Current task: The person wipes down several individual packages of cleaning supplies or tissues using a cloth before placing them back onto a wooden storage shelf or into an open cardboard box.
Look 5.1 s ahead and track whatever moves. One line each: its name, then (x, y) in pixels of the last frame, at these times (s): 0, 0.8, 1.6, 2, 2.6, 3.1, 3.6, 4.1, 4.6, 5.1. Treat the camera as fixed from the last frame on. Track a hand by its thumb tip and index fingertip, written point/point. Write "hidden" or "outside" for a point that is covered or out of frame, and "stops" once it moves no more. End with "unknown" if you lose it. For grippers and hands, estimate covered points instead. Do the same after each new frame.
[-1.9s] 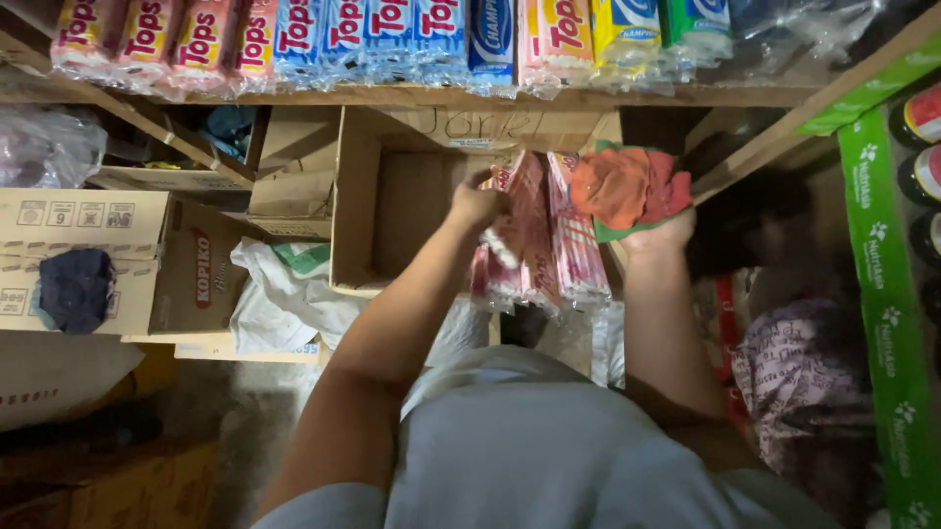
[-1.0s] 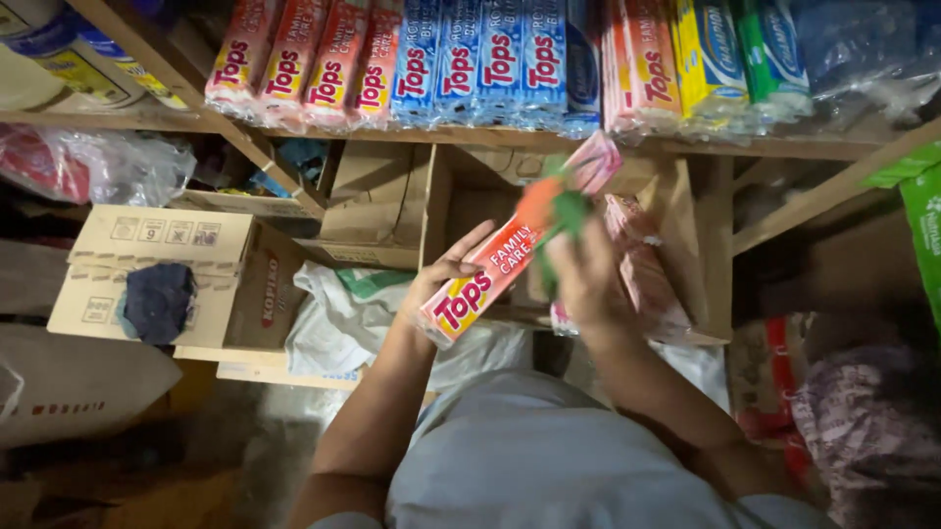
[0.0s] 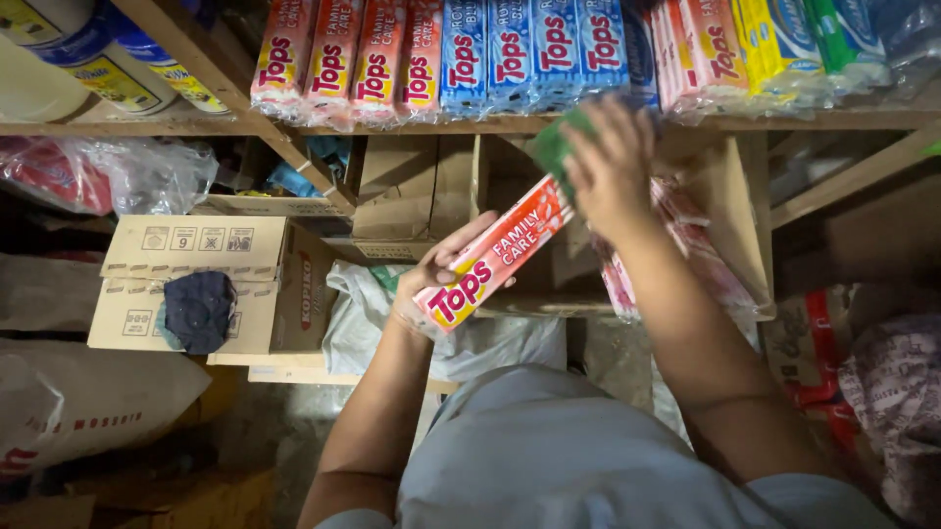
orange and green cleaning cloth: (581, 140) (692, 138) (700, 143) (764, 151) (532, 206) (467, 226) (612, 129) (629, 153) (640, 180) (631, 208)
long pink Tops Family Care pack: (512, 240) (561, 210) (574, 211) (558, 213) (547, 207) (523, 225) (581, 170) (552, 194) (517, 210) (497, 218)
left hand: (442, 280)/(495, 218) (446, 230)/(494, 226) (437, 252)/(445, 221) (431, 250)/(444, 202) (449, 229)/(455, 208) (408, 236)/(428, 193) (513, 260)/(525, 281) (482, 227)/(492, 189) (455, 233)/(460, 198) (370, 229)/(439, 201)
right hand: (564, 160)/(563, 130) (737, 114)/(705, 107) (765, 122)/(731, 111) (797, 150)/(804, 127) (486, 247)/(503, 189) (472, 253)/(441, 195) (628, 118)/(647, 87) (687, 127)/(675, 106) (673, 144)/(652, 141) (642, 165)/(632, 174)

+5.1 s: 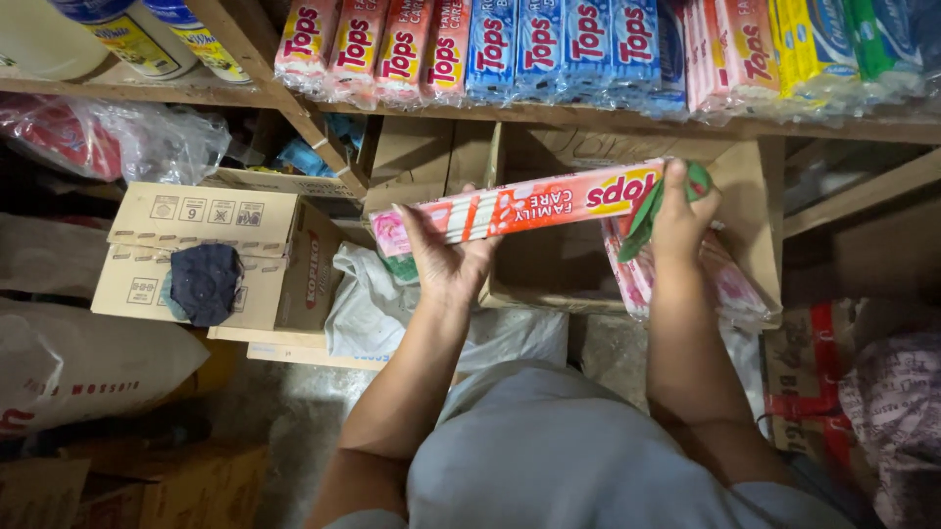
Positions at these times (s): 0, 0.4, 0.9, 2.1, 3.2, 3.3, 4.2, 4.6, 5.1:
orange and green cleaning cloth: (659, 206) (645, 208) (617, 216) (655, 202) (672, 203) (675, 201) (612, 249) (558, 267) (488, 186)
long pink Tops Family Care pack: (522, 207) (507, 194) (482, 205) (504, 199) (528, 215) (527, 216) (460, 192) (468, 184) (456, 77)
left hand: (393, 210)/(463, 186) (376, 204)/(424, 176) (369, 192)/(408, 138) (458, 184)/(435, 140) (485, 216)/(470, 176) (487, 214)/(476, 184) (428, 195)/(427, 176) (422, 169)/(434, 140) (416, 115)/(407, 83)
right hand: (674, 162)/(661, 170) (716, 173)/(671, 158) (632, 180)/(618, 168) (650, 163)/(659, 156) (703, 165)/(692, 173) (705, 162)/(692, 169) (650, 197)/(606, 231) (548, 204)/(506, 182) (461, 141)/(478, 85)

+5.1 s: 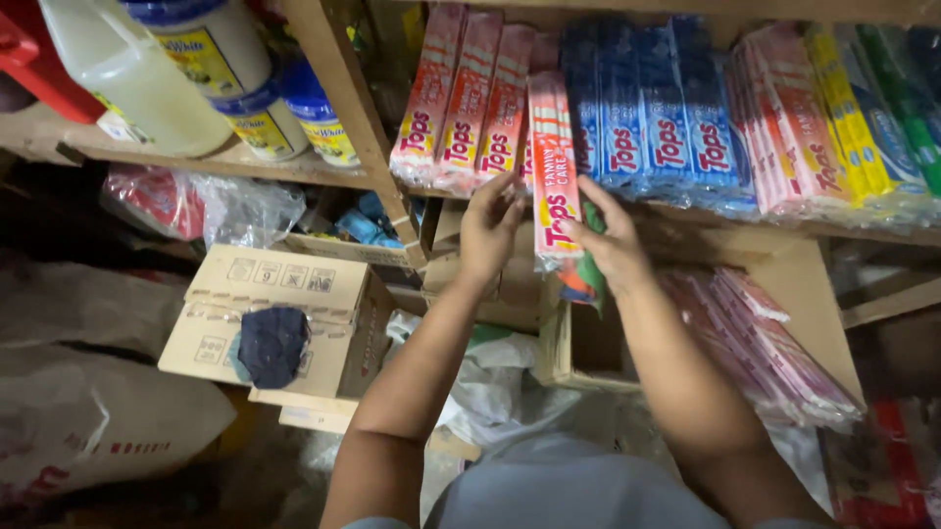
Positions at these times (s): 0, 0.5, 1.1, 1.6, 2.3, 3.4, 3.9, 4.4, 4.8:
orange and green cleaning cloth: (585, 267) (553, 219) (554, 212) (554, 210) (609, 253) (885, 327) (872, 332) (889, 332) (862, 319)
long pink Tops Family Care pack: (553, 169) (529, 126) (534, 110) (536, 106) (537, 126) stops
long pink Tops Family Care pack: hidden hidden hidden hidden (741, 320) (820, 342) (842, 326) (787, 323) (762, 298)
left hand: (521, 201)/(512, 173) (487, 195)/(493, 156) (498, 181)/(500, 158) (495, 182)/(501, 154) (534, 211)/(515, 159) (826, 444)/(808, 353) (817, 336)/(798, 309) (765, 325)/(762, 295) (696, 299)/(681, 275)
right hand: (564, 226)/(579, 178) (524, 182)/(543, 142) (527, 198)/(546, 139) (519, 184)/(547, 136) (585, 233)/(619, 180) outside/(883, 286) (933, 303)/(891, 289) outside/(899, 293) (925, 288)/(882, 275)

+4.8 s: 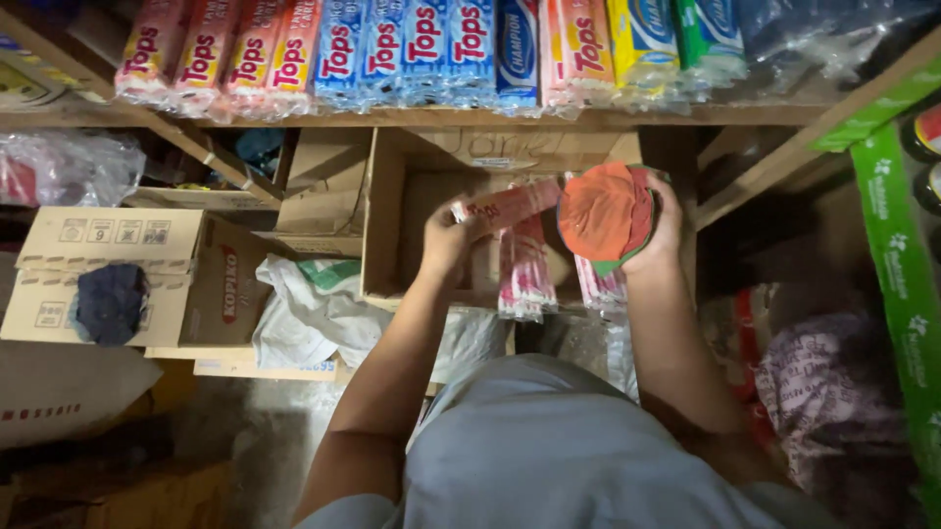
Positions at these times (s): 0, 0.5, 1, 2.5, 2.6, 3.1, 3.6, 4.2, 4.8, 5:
orange and green cleaning cloth: (606, 215) (600, 208) (401, 222) (532, 185) (530, 184) (560, 182) (605, 168) (428, 169) (305, 229) (314, 229)
long pink Tops Family Care pack: (507, 204) (483, 207) (455, 204) (376, 215) (377, 215) (410, 224) (374, 206) (364, 204) (326, 208) (321, 228)
left hand: (475, 213)/(466, 190) (427, 204)/(440, 191) (364, 211)/(396, 204) (246, 212)/(290, 205) (244, 212)/(284, 197) (300, 219)/(328, 223) (298, 212)/(326, 213) (294, 210)/(331, 201) (268, 208)/(317, 197) (254, 214)/(312, 199)
right hand: (656, 175)/(619, 167) (648, 170)/(614, 160) (386, 234)/(393, 174) (547, 140)/(551, 151) (554, 144)/(554, 157) (609, 150)/(586, 181) (641, 161)/(643, 132) (409, 189)/(433, 139) (297, 275)/(266, 202) (303, 260)/(262, 216)

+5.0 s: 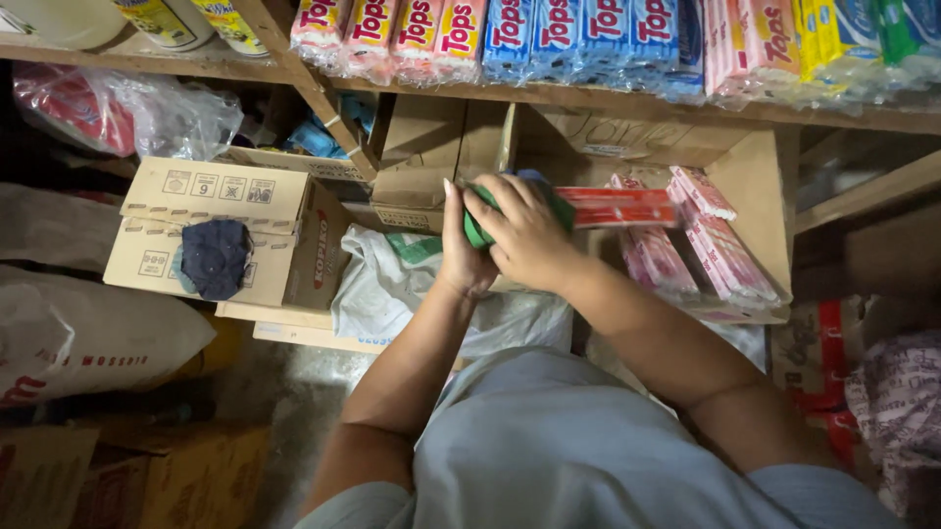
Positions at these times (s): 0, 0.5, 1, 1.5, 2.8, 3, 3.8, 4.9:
orange and green cleaning cloth: (515, 209) (666, 102) (794, 61) (682, 171) (427, 100) (434, 89) (413, 82) (384, 90)
long pink Tops Family Care pack: (570, 209) (593, 177) (648, 146) (523, 152) outside outside outside outside
left hand: (446, 188)/(499, 178) (539, 210)/(506, 164) (527, 230)/(535, 222) (410, 153)/(413, 145) (293, 35)/outside (302, 31)/outside outside outside
right hand: (493, 240)/(467, 191) (645, 92)/(651, 71) (843, 24)/(845, 14) (676, 134)/(672, 143) (415, 52)/(445, 17) (419, 48)/(436, 15) (400, 48)/(421, 14) (368, 49)/(372, 43)

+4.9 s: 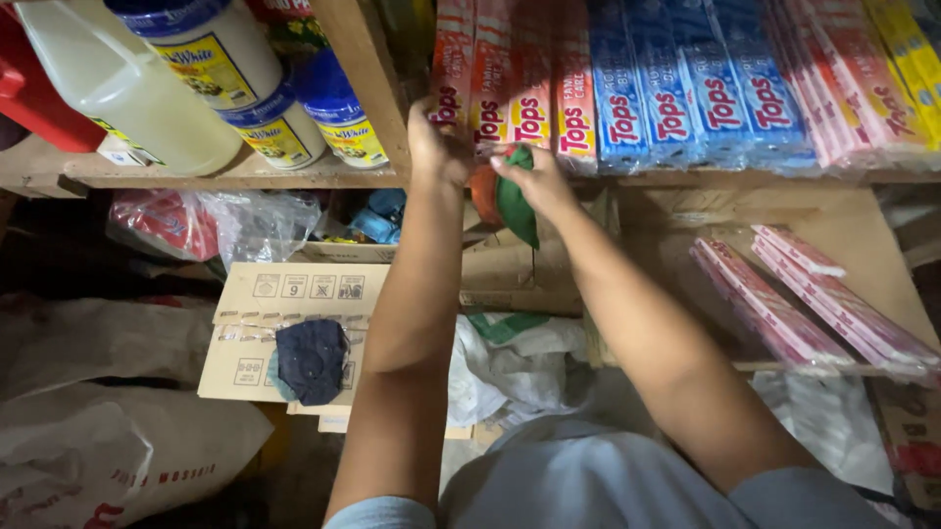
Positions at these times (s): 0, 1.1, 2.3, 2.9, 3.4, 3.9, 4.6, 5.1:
orange and green cleaning cloth: (507, 197) (938, 298) (929, 301) (784, 326) (832, 279) (863, 259) (932, 256) (770, 295)
long pink Tops Family Care pack: (529, 81) (526, 118) stops
long pink Tops Family Care pack: (770, 301) (770, 301) (808, 322) (771, 325) (749, 352) (726, 292) (744, 295) (768, 306)
left hand: (435, 97)/(451, 95) (736, 313)/(735, 323) (775, 335)/(813, 318) (721, 373)/(739, 334) (747, 413)/(780, 369) (638, 301)/(683, 296) (614, 294)/(646, 286) (643, 303)/(674, 288)
right hand: (495, 162)/(495, 155) outside outside (774, 334)/(767, 292) (839, 243)/(818, 237) (913, 228)/(883, 221) outside (749, 311)/(785, 261)

